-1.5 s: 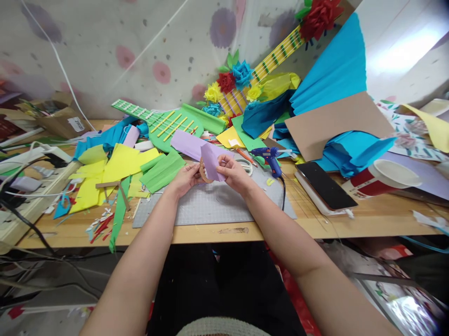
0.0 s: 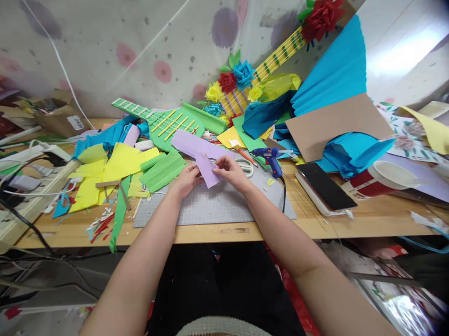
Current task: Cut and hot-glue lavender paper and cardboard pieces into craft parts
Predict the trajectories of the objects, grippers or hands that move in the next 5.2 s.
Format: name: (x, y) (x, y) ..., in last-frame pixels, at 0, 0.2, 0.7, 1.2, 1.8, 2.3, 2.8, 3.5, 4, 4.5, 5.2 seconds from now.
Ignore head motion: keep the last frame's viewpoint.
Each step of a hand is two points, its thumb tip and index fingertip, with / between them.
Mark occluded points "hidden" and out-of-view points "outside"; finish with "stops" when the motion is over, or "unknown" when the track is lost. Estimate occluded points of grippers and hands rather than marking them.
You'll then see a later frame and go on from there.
small lavender paper piece with cardboard backing: (207, 170) (208, 170) (208, 170) (211, 174) (214, 182) (213, 185) (210, 184) (214, 174) (216, 176) (217, 173) (207, 163)
left hand: (206, 166)/(208, 166) (206, 167)/(209, 166) (202, 160)/(209, 165) (211, 173)/(210, 170) (215, 175)/(209, 178) (214, 174)/(207, 177) (213, 173)/(207, 176) (213, 171)/(208, 175) (213, 172)/(208, 176) (215, 173)/(210, 175) (213, 172)/(209, 172)
right hand: (212, 171)/(217, 165) (212, 170)/(218, 165) (212, 170)/(218, 164) (214, 169)/(217, 164) (212, 165)/(218, 163) (212, 162)/(216, 164) (210, 167)/(216, 163) (214, 163)/(222, 157) (212, 168)/(220, 158) (212, 168)/(220, 158) (212, 173)/(217, 161)

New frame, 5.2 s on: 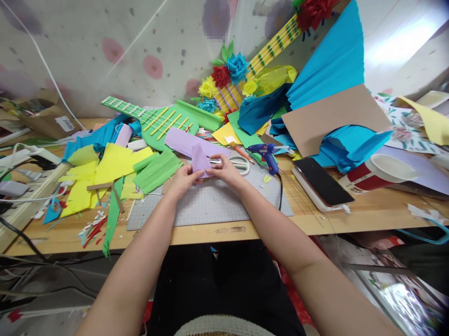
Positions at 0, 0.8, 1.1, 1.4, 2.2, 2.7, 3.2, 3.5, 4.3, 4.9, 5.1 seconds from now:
small lavender paper piece with cardboard backing: (201, 161) (201, 160) (207, 158) (205, 161) (203, 166) (198, 167) (198, 166) (179, 161) (171, 163) (178, 164) (180, 164)
white-handled scissors: (236, 163) (236, 163) (236, 163) (236, 163) (236, 163) (236, 163) (236, 163) (223, 163) (228, 147) (197, 169) (197, 167)
left hand: (207, 171)/(204, 171) (206, 172)/(202, 175) (198, 159)/(209, 167) (206, 174)/(209, 170) (209, 176)/(205, 169) (207, 174)/(204, 166) (207, 175)/(200, 165) (191, 161)/(185, 158) (177, 159)/(174, 160) (184, 162)/(182, 161) (187, 163)/(184, 162)
right hand: (206, 172)/(211, 160) (206, 169)/(212, 155) (209, 164)/(211, 154) (207, 168)/(207, 159) (205, 172)/(208, 166) (206, 173)/(208, 167) (209, 172)/(209, 165) (226, 169)/(225, 162) (227, 159)/(230, 155) (193, 189)/(204, 176) (192, 188)/(205, 176)

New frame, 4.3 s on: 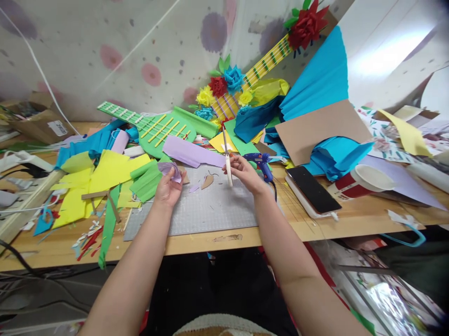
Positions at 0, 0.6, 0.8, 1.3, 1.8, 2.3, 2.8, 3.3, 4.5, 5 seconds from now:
small lavender paper piece with cardboard backing: (170, 172) (177, 173) (179, 173) (178, 173) (179, 174) (179, 174) (177, 172) (178, 173) stops
white-handled scissors: (227, 161) (196, 181) (196, 180) (198, 181) (198, 181) (201, 181) (202, 180) (204, 181) (205, 181) (217, 168)
left hand: (175, 168)/(172, 168) (183, 171)/(180, 170) (186, 172)/(183, 171) (187, 172)/(183, 171) (187, 172)/(184, 170) (189, 173)/(186, 170) stops
right hand: (225, 169)/(227, 164) (191, 197)/(202, 184) (190, 196)/(202, 184) (192, 196)/(205, 185) (192, 196)/(205, 185) (195, 194)/(206, 184) (200, 193)/(208, 186) (202, 192)/(210, 185) (201, 196)/(210, 186) (209, 177)/(219, 174)

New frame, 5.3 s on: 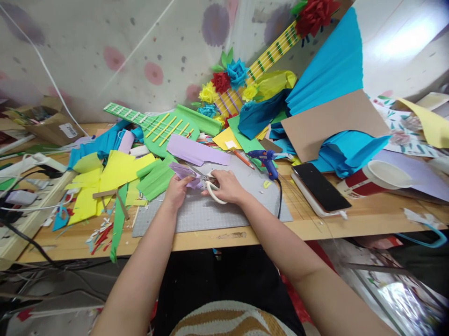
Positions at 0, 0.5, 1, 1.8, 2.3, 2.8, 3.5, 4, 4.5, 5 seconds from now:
small lavender paper piece with cardboard backing: (185, 174) (187, 173) (188, 175) (188, 175) (189, 177) (192, 179) (196, 179) stops

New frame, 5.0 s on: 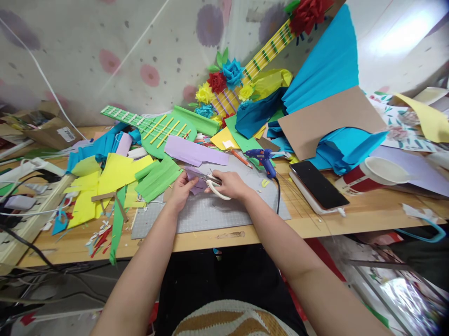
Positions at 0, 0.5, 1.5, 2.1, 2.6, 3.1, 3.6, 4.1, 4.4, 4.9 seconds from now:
small lavender paper piece with cardboard backing: (196, 181) (196, 182) (195, 180) (196, 180) (195, 185) (195, 186) (204, 177) (204, 162) (185, 159) (186, 161)
white-handled scissors: (208, 178) (209, 178) (207, 179) (209, 178) (215, 169) (222, 166) (230, 160) (232, 156) (218, 168) (213, 172)
left hand: (199, 178)/(197, 173) (199, 178)/(196, 176) (199, 179)/(197, 174) (199, 180)/(197, 176) (200, 181)/(197, 179) (205, 180)/(204, 177) (205, 165)/(199, 157) (219, 168)/(217, 169) (198, 162)/(198, 164) (201, 166)/(200, 166)
right hand: (205, 190)/(214, 184) (207, 187)/(217, 184) (205, 190)/(214, 185) (207, 190)/(215, 184) (212, 179)/(220, 177) (215, 173)/(223, 171) (217, 171)/(224, 166) (218, 165)/(226, 163) (215, 181)/(222, 174) (211, 188)/(218, 180)

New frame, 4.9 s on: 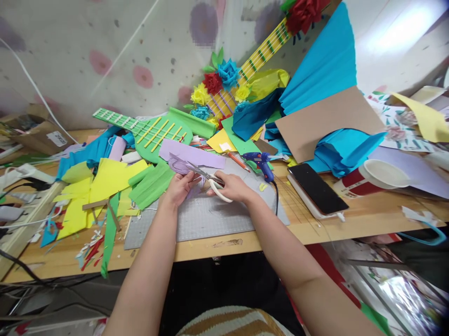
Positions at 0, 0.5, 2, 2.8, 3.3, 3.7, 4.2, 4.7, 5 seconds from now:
small lavender paper piece with cardboard backing: (181, 167) (183, 166) (187, 164) (187, 163) (189, 163) (190, 164) (191, 165) (185, 165) (194, 176)
white-handled scissors: (209, 177) (210, 179) (211, 179) (211, 180) (212, 180) (212, 180) (211, 181) (214, 180) (218, 175)
left hand: (196, 172)/(195, 171) (196, 173)/(195, 170) (197, 176)/(194, 173) (199, 176)/(195, 174) (200, 176)/(195, 176) (200, 177)/(196, 176) (200, 179)/(198, 175) (181, 166)/(180, 167) (193, 173)/(189, 170)
right hand: (207, 194)/(215, 185) (207, 193)/(216, 186) (210, 192)/(218, 184) (210, 189)/(219, 186) (211, 189)/(220, 186) (211, 192)/(218, 187) (210, 193)/(217, 187) (215, 189)/(222, 185) (217, 185)/(223, 181)

